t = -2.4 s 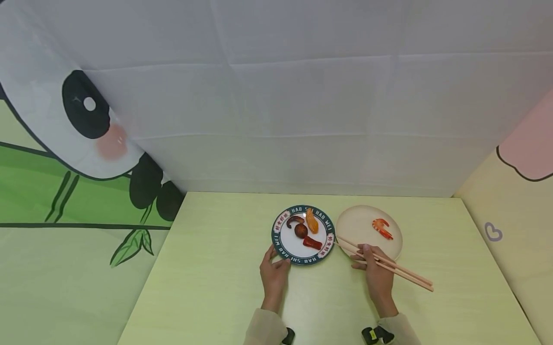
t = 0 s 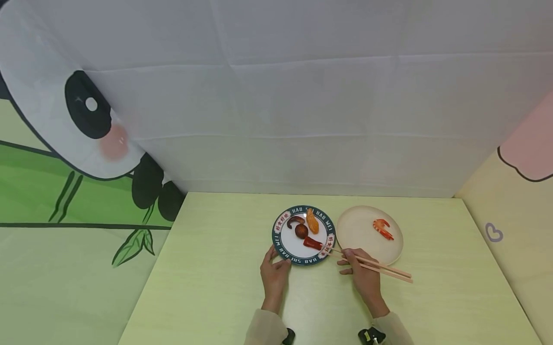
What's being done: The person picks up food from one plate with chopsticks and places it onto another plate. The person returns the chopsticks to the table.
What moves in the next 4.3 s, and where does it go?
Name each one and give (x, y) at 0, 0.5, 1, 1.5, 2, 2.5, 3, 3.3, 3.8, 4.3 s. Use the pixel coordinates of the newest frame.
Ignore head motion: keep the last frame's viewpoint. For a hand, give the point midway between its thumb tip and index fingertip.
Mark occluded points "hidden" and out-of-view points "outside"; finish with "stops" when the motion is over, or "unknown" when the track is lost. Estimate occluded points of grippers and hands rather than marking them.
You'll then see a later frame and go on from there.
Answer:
pair of wooden chopsticks: (369, 264) (366, 262) (364, 261) (363, 259) (361, 257) (359, 254) (362, 253) (367, 249) (362, 247) (360, 248)
right hand: (336, 249) (333, 249) (332, 248) (331, 247) (328, 249) (326, 246) (329, 243) (334, 238) stops

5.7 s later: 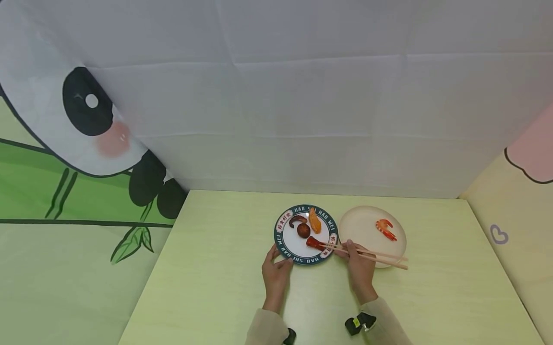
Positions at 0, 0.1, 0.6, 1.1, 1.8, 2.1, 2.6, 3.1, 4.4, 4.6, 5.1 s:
pair of wooden chopsticks: (365, 254) (365, 254) (367, 255) (366, 255) (362, 253) (361, 253) (360, 252) (364, 256) (372, 256) (374, 256) (381, 257)
red-brown meat piece: (315, 243) (315, 243) (316, 244) (316, 244) (315, 244) (316, 242) (317, 240) (319, 239) (322, 236) (323, 235) (329, 232)
right hand: (338, 240) (338, 240) (340, 240) (337, 240) (327, 249) (327, 248) (327, 244) (331, 244) (339, 242) (341, 242) (349, 240)

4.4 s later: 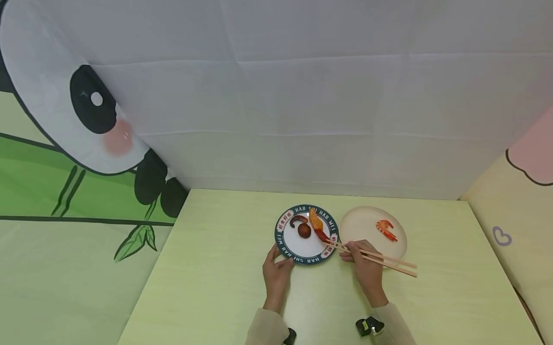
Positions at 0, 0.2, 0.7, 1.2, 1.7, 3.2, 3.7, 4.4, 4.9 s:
pair of wooden chopsticks: (372, 257) (374, 257) (381, 257) (386, 256) (392, 256) (414, 261) (421, 265) (430, 270) (434, 275)
red-brown meat piece: (322, 236) (324, 236) (329, 232) (334, 230) (339, 228) (358, 227) (365, 229) (373, 234) (378, 239)
right hand: (340, 242) (342, 242) (349, 241) (356, 239) (363, 238) (383, 240) (390, 243) (398, 247) (403, 252)

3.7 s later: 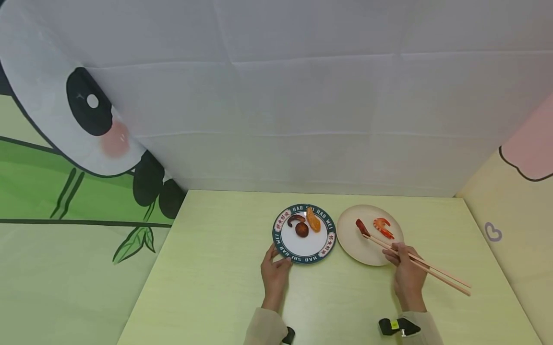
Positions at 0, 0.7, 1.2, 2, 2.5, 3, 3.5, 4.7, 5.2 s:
pair of wooden chopsticks: (416, 263) (425, 267) (429, 272) (430, 275) (430, 278) (430, 279) (430, 280) (414, 270) (387, 263)
red-brown meat piece: (362, 228) (369, 232) (375, 237) (375, 242) stops
right hand: (386, 241) (393, 245) (399, 250) (398, 253) (398, 256) (398, 257) (399, 258) (382, 249) (357, 245)

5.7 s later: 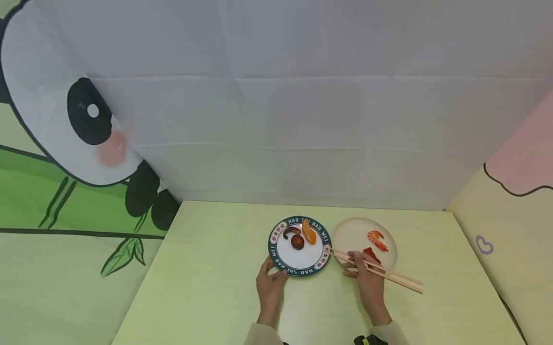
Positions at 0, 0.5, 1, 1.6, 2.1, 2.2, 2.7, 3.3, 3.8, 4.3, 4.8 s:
pair of wooden chopsticks: (376, 268) (364, 262) (354, 260) (353, 259) (349, 259) (348, 258) (344, 255) (341, 253) stops
right hand: (344, 251) (335, 247) (326, 244) (328, 240) (326, 239) (326, 238) (323, 238) stops

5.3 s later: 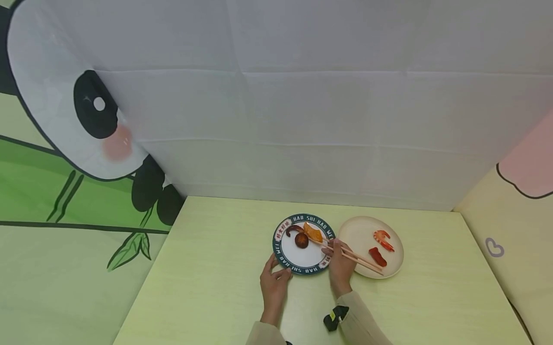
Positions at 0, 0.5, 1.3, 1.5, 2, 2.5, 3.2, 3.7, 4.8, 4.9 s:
pair of wooden chopsticks: (344, 253) (346, 255) (351, 257) (352, 257) (357, 258) (361, 259) (366, 260) (370, 261) (383, 266) (384, 266)
orange chicken wing: (313, 233) (313, 234) (316, 235) (317, 235) (321, 234) (324, 234) (326, 235) (330, 234) (343, 234) (344, 234)
right hand: (326, 238) (327, 239) (331, 240) (332, 240) (337, 240) (341, 240) (345, 241) (349, 241) (361, 243) (362, 243)

